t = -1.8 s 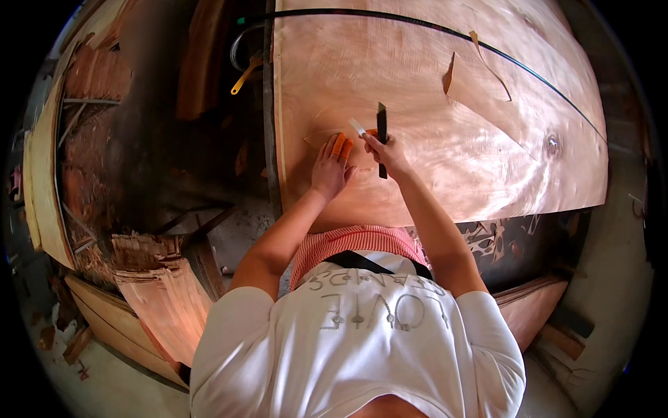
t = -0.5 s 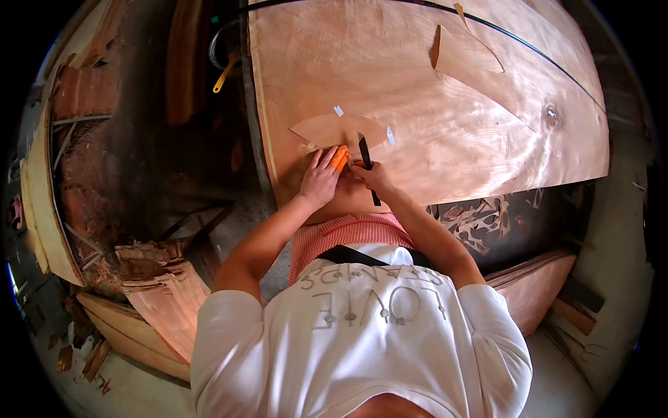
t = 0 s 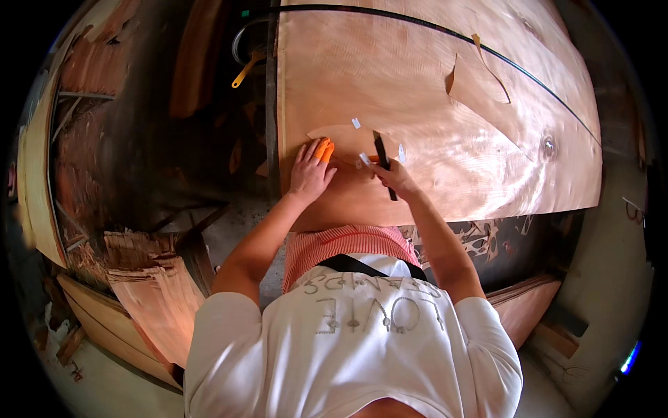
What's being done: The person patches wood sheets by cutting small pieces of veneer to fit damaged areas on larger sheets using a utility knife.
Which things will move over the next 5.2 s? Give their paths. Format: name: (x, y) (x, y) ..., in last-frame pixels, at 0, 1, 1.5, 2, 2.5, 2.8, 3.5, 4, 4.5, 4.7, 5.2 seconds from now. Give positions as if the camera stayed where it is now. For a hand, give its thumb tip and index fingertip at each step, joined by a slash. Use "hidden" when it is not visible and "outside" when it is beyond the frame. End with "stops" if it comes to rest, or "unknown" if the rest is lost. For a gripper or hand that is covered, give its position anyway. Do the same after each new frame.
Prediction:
black utility knife: (384, 163) (340, 129) (326, 169) (339, 193) (382, 312) (377, 292) (365, 281) (359, 289) (388, 286) (404, 302) (438, 293)
white tape strip: (365, 159) (316, 150) (307, 184) (315, 227) stops
left hand: (334, 169)/(331, 147) (310, 162)/(309, 137) (301, 179)/(307, 166) (305, 191)/(313, 174) (313, 178)/(303, 147) (314, 163)/(302, 139) (292, 208)/(290, 178) (312, 200)/(313, 170) (377, 271)/(383, 258) (404, 281)/(408, 269) (475, 202)/(474, 189)
right hand: (372, 167)/(368, 164) (342, 144)/(345, 141) (320, 180)/(325, 176) (332, 203)/(338, 199) (375, 307)/(373, 307) (368, 292)/(366, 290) (356, 285)/(356, 282) (350, 290)/(350, 287) (382, 289)/(381, 286) (396, 304)/(396, 302) (432, 294)/(432, 292)

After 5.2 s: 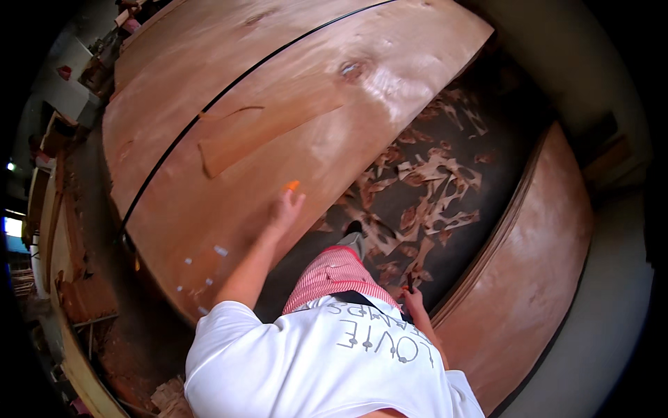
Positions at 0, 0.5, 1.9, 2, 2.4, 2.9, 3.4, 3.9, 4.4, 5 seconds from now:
black utility knife: (410, 284) (456, 216) (405, 46) (405, 48) (403, 56) (349, 90) (362, 97) (378, 56) (337, 84) (349, 73)
long veneer strip with cutouts: (263, 127) (277, 124) (363, 64) (364, 66) (360, 81) stops
left hand: (301, 199)/(293, 190) (283, 133)/(284, 120) (343, 80)/(338, 71) (347, 82)/(340, 74) (340, 88)/(327, 82) (332, 91)/(318, 88) (337, 92)/(325, 87) (343, 90)/(328, 87) (344, 87)/(326, 83) (352, 83)/(343, 75)
right hand: (403, 291)/(402, 289) (450, 224)/(448, 223) (398, 45)/(395, 45) (398, 48)/(395, 49) (398, 57)/(396, 59) (363, 87)/(353, 88) (377, 91)/(369, 95) (383, 47)/(373, 58) (345, 70)/(338, 81) (363, 63)/(359, 68)

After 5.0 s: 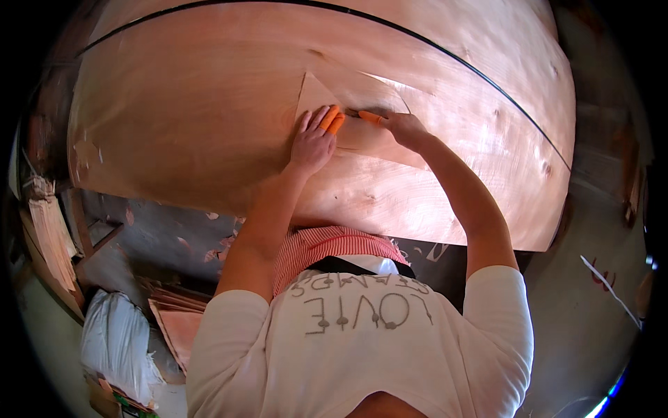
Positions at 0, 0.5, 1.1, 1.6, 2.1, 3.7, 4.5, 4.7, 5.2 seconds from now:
black utility knife: (364, 115) (387, 165) (424, 179) (418, 164) (427, 168) hidden (572, 263) (542, 243) (420, 170)
long veneer strip with cutouts: (372, 136) (372, 136) (372, 136) (383, 129) (383, 125) (475, 110) stops
leaf-shaped veneer patch: hidden (358, 135) (358, 135) (358, 135) hidden (347, 129) stops
white tape strip: (611, 291) (611, 291) (611, 291) (611, 291) (611, 291) hidden (601, 295) (538, 243) (393, 164)
left hand: (333, 135)/(340, 116) (333, 137)/(340, 117) (334, 137)/(340, 117) (338, 139)/(344, 123) (342, 137)/(343, 133) (360, 173)/(372, 144) stops
right hand: (391, 126)/(382, 124) (392, 180)/(390, 188) (423, 169)/(422, 161) (411, 170)/(428, 153) (428, 171)/(433, 165) unknown

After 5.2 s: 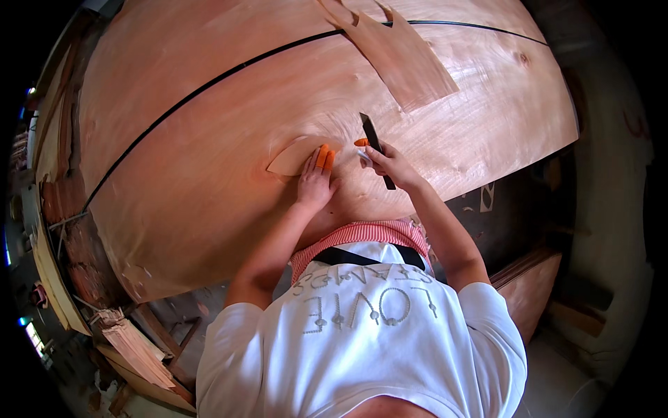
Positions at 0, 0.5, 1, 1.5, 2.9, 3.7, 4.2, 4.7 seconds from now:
black utility knife: (377, 149) (414, 150) (387, 154) (381, 165) (381, 139) (321, 136) (348, 172) (325, 155)
white tape strip: (363, 156) (399, 162) (367, 167) (372, 176) (378, 149) (313, 145) (330, 173) (309, 162)
left hand: (338, 181)/(331, 153) (338, 179)/(331, 152) (363, 167)/(362, 159) (342, 176)/(334, 150) (344, 179)/(337, 153) (298, 167)/(296, 158) (330, 189)/(325, 173) (302, 189)/(291, 170)
right hand: (367, 152)/(363, 153) (400, 168)/(396, 153) (373, 170)/(376, 155) (370, 178)/(372, 181) (378, 153)/(381, 156) (328, 149)/(331, 151) (337, 176)/(338, 180) (320, 165)/(317, 160)

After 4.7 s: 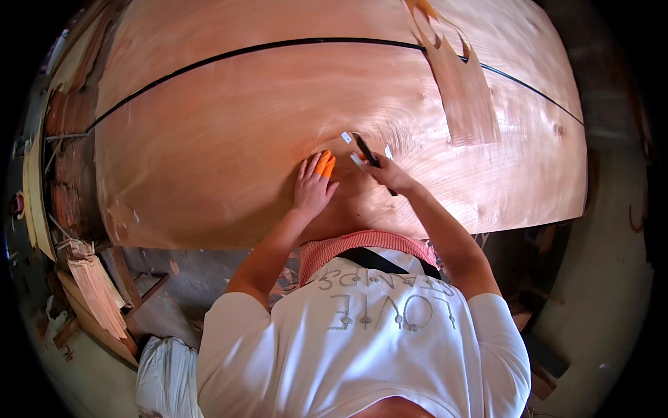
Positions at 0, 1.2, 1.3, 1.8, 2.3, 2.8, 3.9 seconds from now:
black utility knife: (371, 158) (452, 147) (457, 153) (456, 211) (460, 276) (475, 286) (574, 188)
white tape strip: (357, 160) (316, 153) stops
left hand: (338, 183)/(333, 161) (327, 213)/(324, 195) (330, 223)/(326, 196) (324, 224)/(325, 198) (424, 228)/(429, 208) (511, 205)/(517, 190) (555, 200)/(549, 188)
right hand: (364, 166)/(360, 160) (449, 151)/(462, 144) (449, 153)/(458, 150) (455, 215)/(457, 207) (459, 277)/(460, 272) (472, 291)/(472, 286) (574, 192)/(573, 187)

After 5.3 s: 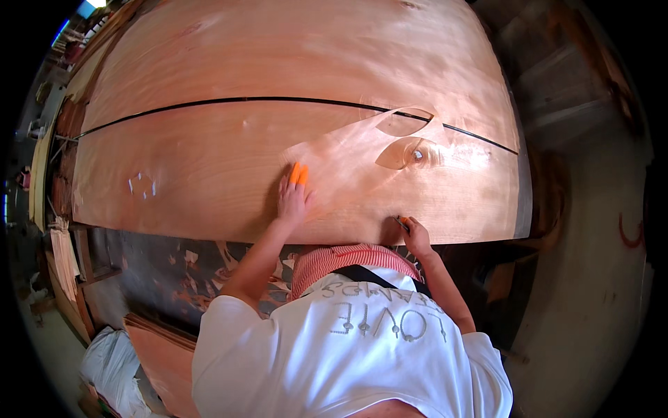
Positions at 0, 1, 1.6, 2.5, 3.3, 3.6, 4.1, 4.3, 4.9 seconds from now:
black utility knife: (404, 225) (474, 193) (460, 195) (412, 166) (437, 153) (401, 147) (433, 174) (440, 171) (480, 159)
long veneer strip with cutouts: (350, 155) (387, 100) (419, 128) (410, 149) (410, 149) (410, 149) (410, 149) (410, 149) (423, 150)
left hand: (316, 193)/(305, 171) (321, 109)/(315, 110) (376, 152)/(379, 148) (391, 153)/(386, 136) (401, 156)/(386, 138) stops
right hand: (403, 228)/(402, 222) (472, 197)/(468, 192) (459, 199)/(454, 193) (422, 178)/(420, 175) (452, 149)/(450, 150) (422, 143)/(410, 145) (442, 187)/(441, 182) (449, 183)/(450, 178) (482, 165)/(485, 160)

